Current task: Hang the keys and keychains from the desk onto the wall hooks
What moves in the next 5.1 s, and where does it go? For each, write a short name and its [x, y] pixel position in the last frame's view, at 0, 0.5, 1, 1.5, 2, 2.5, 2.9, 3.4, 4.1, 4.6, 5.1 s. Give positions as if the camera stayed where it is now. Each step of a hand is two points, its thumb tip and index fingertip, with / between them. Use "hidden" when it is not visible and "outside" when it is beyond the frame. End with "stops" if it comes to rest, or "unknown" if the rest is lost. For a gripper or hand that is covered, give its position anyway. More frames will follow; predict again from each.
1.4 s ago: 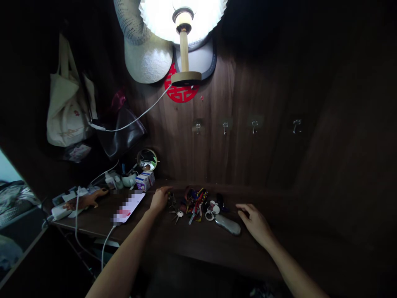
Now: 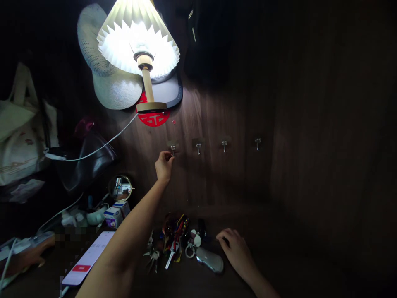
small key with yellow tag: [172, 156] [176, 162] stops
small metal keys on ring: [151, 240] [151, 240] [151, 240] [151, 240] [151, 240] [146, 241] [134, 242] [183, 238] [202, 244] [191, 241] [174, 171]
left hand: [173, 158]/[171, 154] [176, 168]/[173, 165] [147, 209]/[147, 207] [140, 236]/[144, 229] [141, 239]/[145, 235] [141, 243]/[145, 236] [134, 233]/[135, 235] [183, 232]/[182, 237] [203, 250]/[203, 241] [189, 232]/[191, 231] [173, 167]/[173, 167]
right hand: [221, 237]/[217, 242] [222, 237]/[217, 241] [220, 237]/[216, 241] [219, 238]/[216, 242] [218, 239]/[215, 242] [219, 240]/[215, 243] [219, 239]/[216, 242] [200, 248]/[196, 242] [205, 242]/[203, 246] [204, 240]/[204, 249] [206, 236]/[206, 247]

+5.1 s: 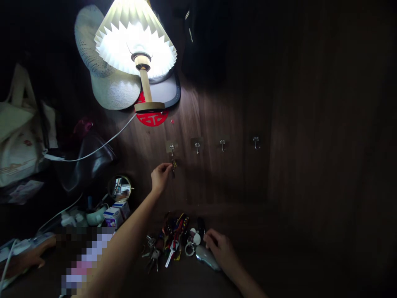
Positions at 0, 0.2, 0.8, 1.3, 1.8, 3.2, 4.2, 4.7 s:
small metal keys on ring: [172, 170] [171, 160] stops
silver keys on thin ring: [150, 242] [150, 242] [150, 242] [150, 242] [150, 242] hidden [191, 238] [198, 239]
left hand: [172, 166]/[172, 166] [169, 155]/[169, 155] [167, 169]/[167, 167] [144, 208]/[146, 206] [139, 239]/[143, 236] unknown

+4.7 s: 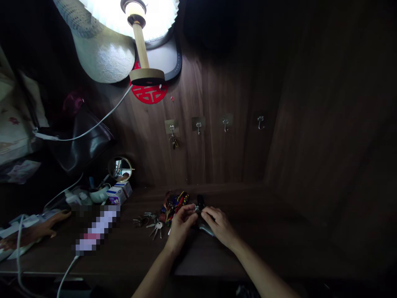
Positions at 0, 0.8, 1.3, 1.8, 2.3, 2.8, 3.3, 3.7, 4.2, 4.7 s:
silver keys on thin ring: [198, 212] [200, 212] [201, 217] [201, 214] [200, 214] [198, 214] [198, 216] [198, 217] [202, 215] [173, 145]
left hand: [197, 215]/[195, 207] [196, 215]/[199, 211] [197, 216]/[198, 218] [197, 216]/[197, 214] [196, 216]/[195, 214] [195, 214]/[194, 214] [197, 214]/[195, 217] [197, 214]/[195, 217] [200, 210]/[200, 210] [170, 143]/[170, 145]
right hand: [202, 213]/[201, 220] [205, 209]/[205, 217] [207, 208]/[207, 218] [207, 209]/[206, 216] [207, 208]/[205, 213] [205, 209]/[204, 215] [205, 209]/[203, 211] [202, 217]/[201, 220] [207, 210]/[205, 215] [210, 208]/[205, 209]

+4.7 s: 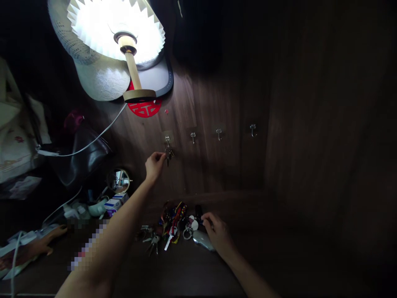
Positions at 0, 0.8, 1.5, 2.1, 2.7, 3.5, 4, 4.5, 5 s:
small silver key set: [146, 231] [146, 231] [146, 231] [146, 231] [145, 235] [131, 233] [163, 223] [174, 228] [180, 234]
left hand: [165, 155]/[165, 156] [166, 148]/[167, 148] [148, 196]/[150, 193] [132, 229]/[136, 225] [144, 229]/[146, 228] [129, 221]/[133, 223] [162, 223]/[162, 215] [178, 231]/[175, 223] [179, 231]/[177, 233]
right hand: [206, 220]/[201, 221] [206, 221]/[202, 222] [205, 221]/[202, 223] [202, 222]/[201, 225] [202, 222]/[201, 225] [202, 222]/[201, 225] [203, 223]/[201, 225] [196, 227]/[193, 229] [185, 234]/[182, 233]

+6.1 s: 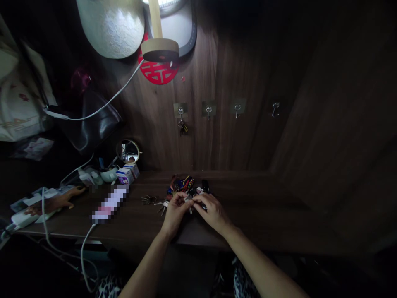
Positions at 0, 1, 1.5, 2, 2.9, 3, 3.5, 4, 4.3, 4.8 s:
small silver key set: [190, 202] [181, 147] [183, 124] [182, 124] [180, 127] stops
dark brass keys on ring: [148, 199] [148, 199] [148, 199] [148, 199] [148, 199] [148, 199] [148, 199] [151, 203] [151, 202] [171, 193]
left hand: [193, 202]/[188, 198] [182, 141]/[180, 144] [181, 118]/[181, 119] [178, 127]/[179, 127] [168, 188]/[173, 187] [164, 192]/[169, 190] [141, 198]/[145, 194] [150, 203]/[153, 197] [152, 201]/[151, 200] [172, 191]/[170, 196]
right hand: [195, 204]/[192, 203] [203, 195]/[199, 193] [203, 195]/[198, 193] [204, 195]/[198, 194] [202, 194]/[198, 196] stops

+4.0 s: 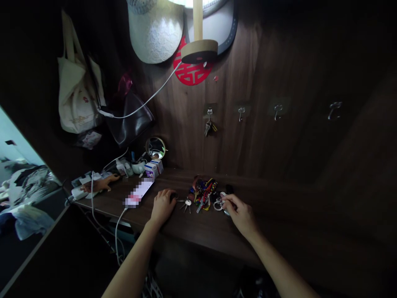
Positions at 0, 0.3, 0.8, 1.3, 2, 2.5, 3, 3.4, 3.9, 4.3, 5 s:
dark brass keys on ring: [174, 199] [174, 198] [195, 193] [216, 201] [217, 199] [222, 203] [219, 202] [217, 201] [221, 203] [210, 178] [209, 126]
left hand: [173, 199]/[176, 193] [175, 197]/[174, 196] [196, 191]/[193, 195] [216, 199]/[213, 201] [217, 203]/[215, 193] [222, 205]/[220, 200] [219, 203]/[217, 197] [217, 200]/[214, 197] [219, 202]/[220, 201] [214, 170]/[213, 171] [208, 118]/[207, 120]
right hand: [226, 201]/[222, 202] [226, 201]/[222, 202] [225, 201]/[221, 202] [218, 208]/[218, 205] [226, 201]/[221, 198] [231, 197]/[228, 197] [226, 205]/[223, 205] [223, 204]/[222, 207] [227, 201]/[224, 204] [232, 197]/[228, 200] [230, 197]/[226, 202]

